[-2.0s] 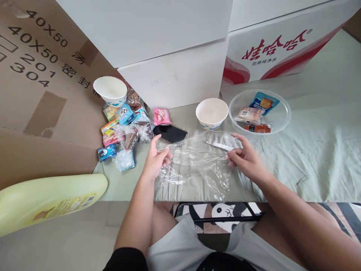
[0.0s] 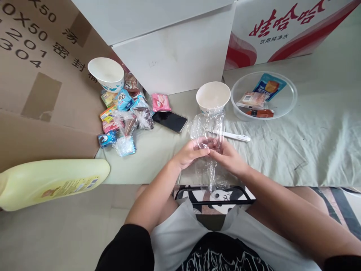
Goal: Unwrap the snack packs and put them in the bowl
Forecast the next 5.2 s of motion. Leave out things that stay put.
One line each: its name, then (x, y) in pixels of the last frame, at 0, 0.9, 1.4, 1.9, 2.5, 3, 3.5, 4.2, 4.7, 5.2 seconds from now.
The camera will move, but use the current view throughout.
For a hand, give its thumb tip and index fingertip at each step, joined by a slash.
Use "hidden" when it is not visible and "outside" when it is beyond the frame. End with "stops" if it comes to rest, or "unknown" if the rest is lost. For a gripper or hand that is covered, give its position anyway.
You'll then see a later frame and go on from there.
clear plastic wrap sheet: (209, 147) (209, 149) (200, 160) (168, 164) (171, 177) (164, 157) (167, 160) (179, 161) (179, 158) (174, 160)
black-framed folding stool: (212, 211) (212, 211) (212, 211) (212, 211) (210, 210) (207, 213) (205, 215) (212, 215) (213, 215) (204, 208)
left hand: (207, 147)/(213, 141) (209, 150)/(209, 146) (201, 142)/(201, 151) (167, 155)/(161, 140) (175, 165)/(171, 163) (165, 143)/(163, 153) (166, 144)/(163, 151) (172, 151)/(169, 149) stops
right hand: (205, 148)/(209, 148) (209, 144)/(214, 147) (224, 153)/(213, 157) (204, 192)/(198, 188) (209, 211)/(210, 205) unknown

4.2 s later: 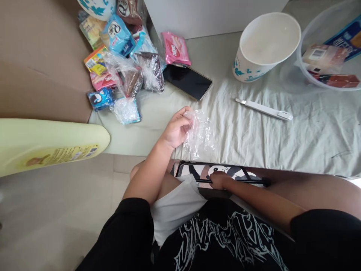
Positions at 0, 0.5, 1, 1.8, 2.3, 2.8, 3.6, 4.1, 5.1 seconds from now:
clear plastic wrap sheet: (200, 135) (199, 132) (193, 132) (192, 139) (197, 140) (235, 129) (246, 121) (243, 124) outside
black-framed folding stool: (213, 187) (214, 187) (208, 182) (207, 196) (210, 179) (223, 179) stops
left hand: (193, 122)/(186, 119) (193, 119)/(187, 118) (192, 119)/(186, 119) (195, 120)/(187, 125) (197, 119)/(189, 121) (236, 119)/(223, 115) (237, 113)/(230, 111) (226, 121)/(225, 120) (271, 25)/(286, 19)
right hand: (209, 186)/(210, 180) (210, 184)/(211, 179) (209, 174)/(210, 170) (203, 187)/(203, 180) (212, 180)/(210, 175) (238, 133)/(248, 106) (256, 117)/(250, 122) (245, 129)/(246, 118) (288, 116)/(280, 114)

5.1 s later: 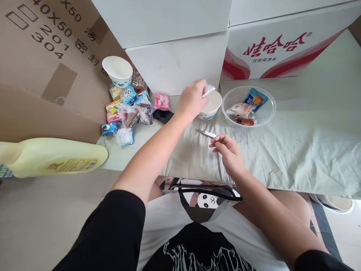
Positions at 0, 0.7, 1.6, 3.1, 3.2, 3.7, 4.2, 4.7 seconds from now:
clear plastic wrap sheet: (209, 91) hidden hidden (208, 103) stops
clear plastic wrap sheet: (145, 114) (145, 114) (145, 112) (182, 132) (184, 135) (176, 132) (193, 143) (194, 142)
dark brown snack pack: (146, 114) (146, 114) (146, 111) (179, 131) (182, 134) (175, 131) (192, 144) (193, 142)
white utility knife: (210, 135) (210, 135) (210, 135) (205, 135) (203, 140) (215, 138) (219, 134) (219, 134)
left hand: (202, 98)/(207, 96) (205, 107)/(209, 108) (150, 114)/(142, 107) (177, 131)/(178, 118) (178, 132)/(180, 119) (165, 124)/(173, 117) (191, 147)/(192, 137) (192, 146)/(192, 136)
right hand: (215, 142)/(215, 141) (208, 148)/(208, 147) (205, 151)/(206, 150) (204, 140)/(202, 143) (202, 144)/(199, 145) (214, 141)/(212, 138) (206, 147)/(204, 144) (208, 148)/(207, 147)

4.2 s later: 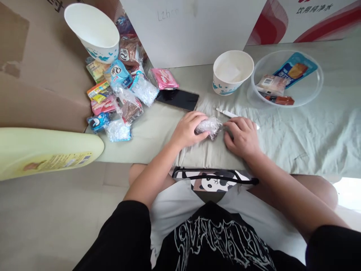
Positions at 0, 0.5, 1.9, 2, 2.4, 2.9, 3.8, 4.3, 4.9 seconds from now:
clear plastic wrap sheet: (210, 127) (211, 130) (213, 129) (212, 130) (211, 128) (203, 147) (208, 153) (217, 152) (208, 146)
dark brown snack pack: (208, 129) (209, 128) (210, 127) (209, 127) (209, 126) (203, 143) (210, 141) stops
left hand: (209, 132)/(209, 120) (209, 130)/(208, 119) (209, 128)/(208, 119) (208, 127)/(208, 119) (202, 121)/(204, 117) (187, 130)/(184, 123) (197, 161)/(199, 164) (206, 149)/(210, 140) (206, 142)/(199, 149)
right hand: (226, 132)/(222, 128) (227, 133)/(225, 132) (228, 133)/(225, 132) (227, 133)/(225, 131) (227, 134)/(224, 129) (227, 149)/(223, 149) (243, 156)/(236, 157) (223, 164)/(210, 153) (209, 157)/(204, 149)

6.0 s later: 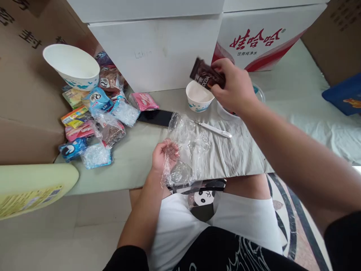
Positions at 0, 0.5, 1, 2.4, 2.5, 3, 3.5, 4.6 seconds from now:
clear plastic wrap sheet: (185, 151) (183, 156) (184, 182) (209, 173) (208, 168) (225, 212) (196, 224) (163, 207)
dark brown snack pack: (207, 76) (247, 88) (242, 97) stops
left hand: (169, 143)/(166, 147) (170, 143)/(169, 148) (166, 169)/(173, 182) (176, 183)/(175, 174) (173, 181)/(172, 172) (161, 188)/(161, 190) (220, 204)/(209, 203) (155, 183)/(150, 188)
right hand: (214, 89)/(210, 74) (258, 85)/(256, 76) unknown

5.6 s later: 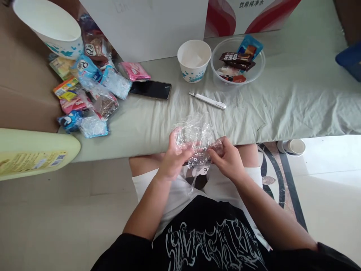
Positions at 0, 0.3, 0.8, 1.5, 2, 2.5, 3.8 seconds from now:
clear plastic wrap sheet: (196, 143) (204, 137) (201, 140) (185, 175) (199, 162) (196, 160) (193, 157)
left hand: (193, 147)/(183, 129) (200, 160)/(179, 130) (188, 157)/(192, 148) (182, 155)/(185, 161) (176, 142)/(177, 146) (174, 146)/(182, 140) (181, 151)/(175, 152)
right hand: (208, 150)/(215, 148) (218, 150)/(227, 139) (215, 159)/(209, 152) (208, 171)/(206, 162) (217, 149)/(215, 161) (199, 158)/(200, 163) (201, 158)/(208, 157)

